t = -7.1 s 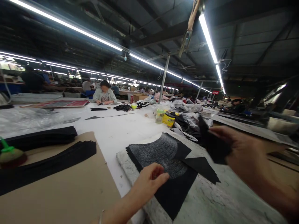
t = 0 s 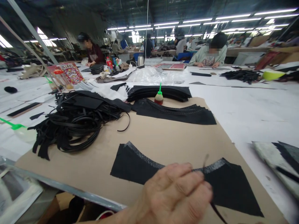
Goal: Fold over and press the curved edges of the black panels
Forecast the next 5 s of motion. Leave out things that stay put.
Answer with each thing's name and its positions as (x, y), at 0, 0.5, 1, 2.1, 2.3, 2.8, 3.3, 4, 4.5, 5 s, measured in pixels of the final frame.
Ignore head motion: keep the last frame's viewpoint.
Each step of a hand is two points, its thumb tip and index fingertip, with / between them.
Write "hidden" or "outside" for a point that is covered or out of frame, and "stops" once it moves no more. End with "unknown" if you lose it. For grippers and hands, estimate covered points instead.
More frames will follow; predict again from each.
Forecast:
curved black panel with gray edge: (187, 182) (187, 182) (187, 182) (187, 182) (187, 182) (187, 182) (187, 182) (187, 182) (187, 182) (185, 193)
thin black strip: (211, 202) (192, 197) (181, 194) (175, 174) (175, 174) (176, 174) (179, 175) (189, 180) (190, 184) (182, 181)
left hand: (191, 203)/(208, 195) (169, 219)/(171, 223) (163, 183)/(164, 193) (164, 166)/(164, 172) (164, 166)/(163, 172) (165, 165)/(166, 172) (163, 168)/(169, 173) (160, 172)/(166, 173) (163, 181)/(163, 186) (168, 179)/(167, 183)

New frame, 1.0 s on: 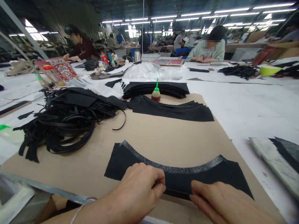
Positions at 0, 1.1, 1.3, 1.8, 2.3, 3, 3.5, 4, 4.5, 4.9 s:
thin black strip: (178, 194) (172, 173) (172, 173) (173, 173) (176, 174) (185, 180) (187, 186) (179, 182) (176, 177) (176, 174)
left hand: (159, 184)/(160, 194) (160, 165)/(160, 171) (161, 165)/(160, 171) (162, 165)/(163, 172) (159, 168)/(165, 172) (155, 174)/(162, 173) (159, 183)/(158, 189) (163, 181)/(163, 185) (159, 173)/(162, 175) (159, 169)/(163, 172)
right hand: (194, 194)/(196, 207) (183, 171)/(185, 180) (182, 170)/(184, 178) (186, 170)/(188, 180) (194, 173)/(194, 182) (226, 187)/(224, 193) (223, 199)/(223, 203) (199, 190)/(203, 191) (191, 177)/(196, 186) (190, 174)/(195, 184)

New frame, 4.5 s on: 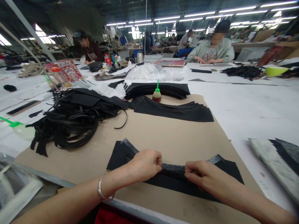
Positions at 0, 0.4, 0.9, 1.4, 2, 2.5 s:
left hand: (157, 169)/(159, 171) (157, 165)/(161, 168) (159, 166)/(162, 169) (159, 165)/(162, 168) (159, 167)/(162, 162) (160, 164)/(165, 160)
right hand: (187, 174)/(192, 183) (187, 172)/(191, 181) (188, 170)/(191, 179) (188, 171)/(192, 180) (188, 168)/(191, 176) (187, 170)/(193, 170)

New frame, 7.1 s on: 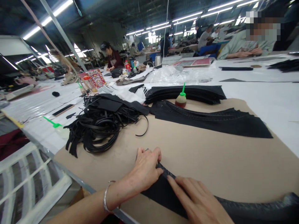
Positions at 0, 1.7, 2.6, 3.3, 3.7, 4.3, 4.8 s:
curved black panel with gray edge: (206, 205) (159, 182) (163, 188) (182, 198) (186, 196) (185, 196) (184, 192)
left hand: (161, 170)/(161, 162) (143, 168)/(152, 162) (141, 151)/(149, 147) (147, 156)/(150, 159) (148, 156)/(151, 159) (139, 162)/(149, 161) (139, 166)/(148, 160)

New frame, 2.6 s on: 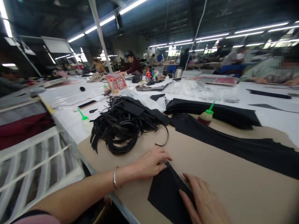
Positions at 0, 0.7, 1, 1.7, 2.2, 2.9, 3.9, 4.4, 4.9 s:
curved black panel with gray edge: (189, 213) outside outside outside outside outside outside outside outside
left hand: (164, 164)/(172, 161) (169, 170)/(173, 175) (171, 171)/(174, 175) (161, 175)/(172, 176) (160, 179)/(171, 176) (160, 181)/(171, 174) (170, 181)/(182, 177) (178, 186)/(189, 199) (180, 195)/(195, 201)

